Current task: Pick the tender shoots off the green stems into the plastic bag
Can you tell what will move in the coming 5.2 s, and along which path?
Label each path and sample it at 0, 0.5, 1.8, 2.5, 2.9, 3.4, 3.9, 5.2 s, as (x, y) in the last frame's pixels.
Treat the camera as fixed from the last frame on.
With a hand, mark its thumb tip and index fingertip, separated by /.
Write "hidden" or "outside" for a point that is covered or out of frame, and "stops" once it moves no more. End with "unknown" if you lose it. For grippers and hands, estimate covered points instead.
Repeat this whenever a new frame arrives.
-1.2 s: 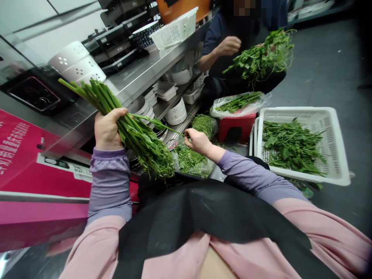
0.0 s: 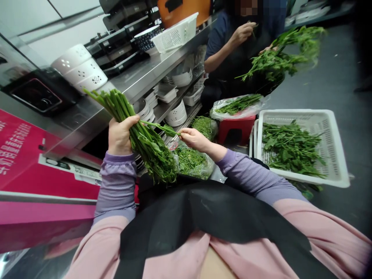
bunch of green stems: (137, 133) (158, 142) (165, 152) (166, 155) (168, 155) (169, 152) (145, 149) (143, 139)
single green stem: (160, 127) (179, 134) hidden hidden hidden hidden hidden hidden
single green stem: hidden hidden hidden hidden (175, 140) (176, 139) (242, 102) (166, 135)
left hand: (140, 117)/(135, 117) (162, 128)/(158, 126) (167, 135)/(166, 134) (169, 140)/(167, 139) (172, 140)/(171, 139) (172, 138)/(171, 138) (138, 137)/(135, 134) (144, 127)/(142, 124)
right hand: (179, 136)/(181, 139) (202, 123)/(207, 126) unknown

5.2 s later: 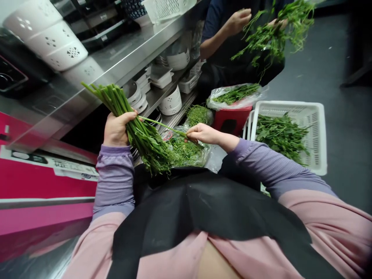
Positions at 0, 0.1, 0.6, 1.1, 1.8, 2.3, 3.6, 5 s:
bunch of green stems: (135, 129) (133, 127) (119, 126) (121, 128) (124, 127) (130, 128) (159, 144) (132, 134)
single green stem: (162, 125) (160, 123) (153, 117) (154, 121) (149, 117) (158, 121) hidden hidden
left hand: (136, 115)/(132, 112) (130, 114)/(127, 111) (116, 112)/(112, 109) (118, 113)/(113, 110) (123, 111)/(118, 109) (130, 112)/(126, 111) (165, 127)/(166, 125) (132, 119)/(128, 117)
right hand: (187, 136)/(186, 142) (188, 132)/(189, 137) (191, 121)/(186, 131) (190, 131)/(190, 133) (175, 125)/(174, 132) (186, 121)/(189, 123) unknown

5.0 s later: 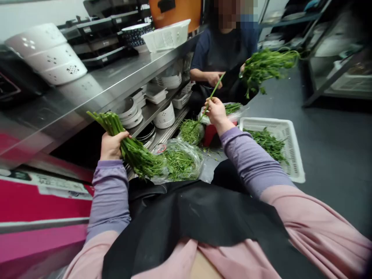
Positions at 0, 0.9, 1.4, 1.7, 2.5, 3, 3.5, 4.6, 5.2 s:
bunch of green stems: (129, 147) (143, 141) (135, 141) (137, 142) (120, 130) (125, 132) (108, 129) (142, 144) (153, 152)
single green stem: (210, 99) (160, 139) (153, 140) (153, 140) (152, 131) (157, 134) (143, 128) (159, 138) (167, 145)
left hand: (131, 132)/(126, 131) (140, 131)/(137, 125) (129, 130)/(127, 124) (135, 129)/(132, 125) (114, 117)/(109, 112) (119, 120)/(115, 117) (100, 117)/(95, 112) (142, 128)/(140, 124) (155, 138)/(153, 136)
right hand: (207, 97)/(209, 100) (169, 146)/(171, 150) (177, 153)/(170, 149) (173, 153)/(170, 151) (177, 150)/(177, 150) (184, 153)/(185, 158) unknown

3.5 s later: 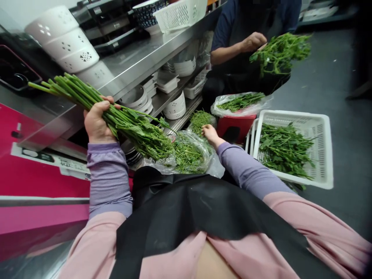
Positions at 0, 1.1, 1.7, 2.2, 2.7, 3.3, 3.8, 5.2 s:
bunch of green stems: (116, 118) (149, 134) (161, 143) (164, 147) (162, 147) (141, 138) (159, 134) (124, 126)
single green stem: (151, 118) (166, 129) (175, 137) (174, 138) (169, 135) (225, 99) (182, 115) (159, 122)
left hand: (108, 106)/(104, 100) (149, 118)/(147, 114) (163, 129)/(161, 126) (166, 134)/(167, 131) (165, 131)/(165, 129) (140, 124)/(136, 123) (163, 128)/(162, 122) (124, 113)/(119, 110)

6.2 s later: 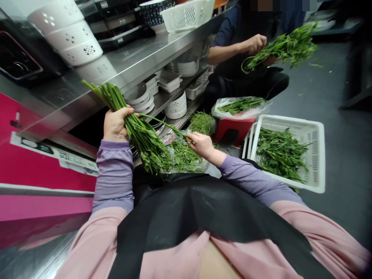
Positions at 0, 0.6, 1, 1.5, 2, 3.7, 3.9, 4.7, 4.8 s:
bunch of green stems: (133, 126) (134, 126) (141, 130) (153, 136) (159, 137) (176, 140) (171, 141) (170, 139) (172, 138)
single green stem: (163, 123) (162, 122) (166, 125) (173, 131) (180, 132) (195, 126) (208, 126) hidden hidden
left hand: (135, 110)/(129, 108) (136, 108)/(129, 107) (142, 112)/(138, 110) (157, 119)/(154, 116) (165, 123)/(161, 121) (186, 132)/(186, 128) (181, 133)/(181, 130) (179, 129)/(178, 124) (180, 129)/(179, 123)
right hand: (187, 140)/(185, 138) (189, 132)/(188, 130) (184, 138)/(185, 141) (177, 131)/(178, 134) (198, 123)/(203, 125) (193, 106)/(198, 115) (206, 108)/(213, 115) (231, 128)/(238, 124) (195, 135)/(200, 130)

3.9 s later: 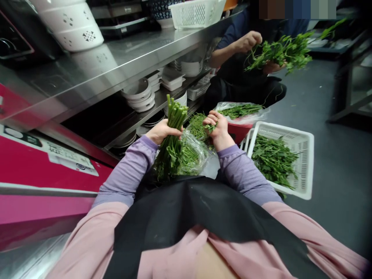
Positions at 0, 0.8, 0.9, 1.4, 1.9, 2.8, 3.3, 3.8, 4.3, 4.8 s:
bunch of green stems: (172, 141) (170, 139) (172, 137) (161, 142) (158, 146) (160, 131) (153, 125) (139, 119) (137, 118) (135, 116)
single green stem: hidden hidden hidden (194, 122) (338, 50) (176, 131) (175, 128) (166, 121) (170, 120) (161, 119)
left hand: (183, 133)/(183, 130) (180, 129)/(179, 123) (182, 129)/(180, 123) (171, 130)/(170, 125) (167, 132)/(165, 128) (164, 121)/(160, 116) (159, 118)/(156, 114) (140, 102)/(136, 99) (139, 104)/(135, 101) (134, 102)/(129, 99)
right hand: (209, 110)/(216, 117) (231, 132)/(238, 129) (196, 136)/(201, 132) (192, 120)/(191, 123) (340, 41)/(317, 48) (187, 142)/(184, 146) (193, 142)/(191, 145) (189, 137)/(189, 138) (198, 131)/(193, 141) (193, 155)/(196, 158)

